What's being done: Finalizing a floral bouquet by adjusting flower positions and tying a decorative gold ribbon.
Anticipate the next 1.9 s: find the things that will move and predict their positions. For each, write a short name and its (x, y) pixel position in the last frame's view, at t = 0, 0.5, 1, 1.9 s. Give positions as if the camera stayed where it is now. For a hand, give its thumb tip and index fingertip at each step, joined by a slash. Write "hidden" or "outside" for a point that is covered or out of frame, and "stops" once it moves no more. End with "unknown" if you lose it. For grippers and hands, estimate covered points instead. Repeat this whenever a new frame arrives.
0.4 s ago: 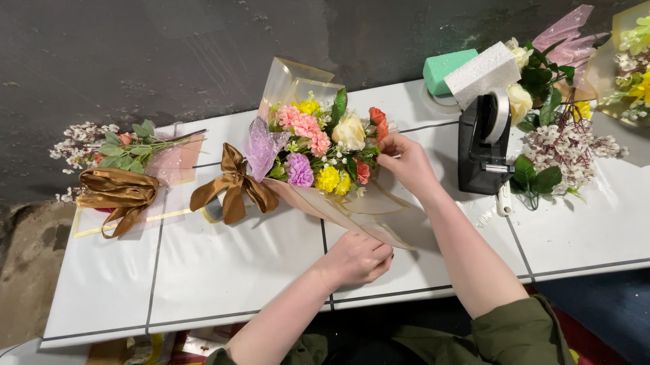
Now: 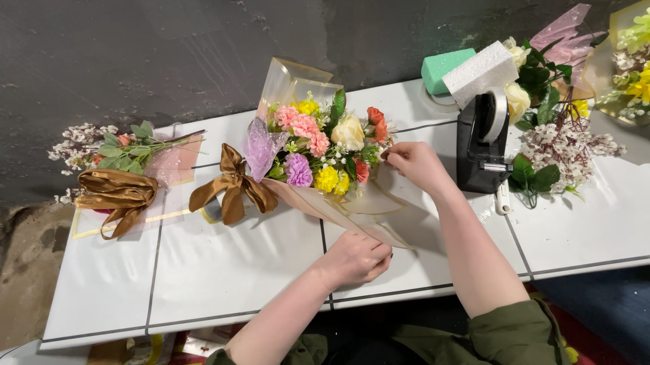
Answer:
left hand: (387, 253)/(377, 257) (387, 254)/(378, 258) (441, 280)/(428, 281) (435, 273)/(428, 273)
right hand: (390, 159)/(386, 155) (406, 153)/(404, 152) (424, 133)/(415, 140) (420, 134)/(411, 144)

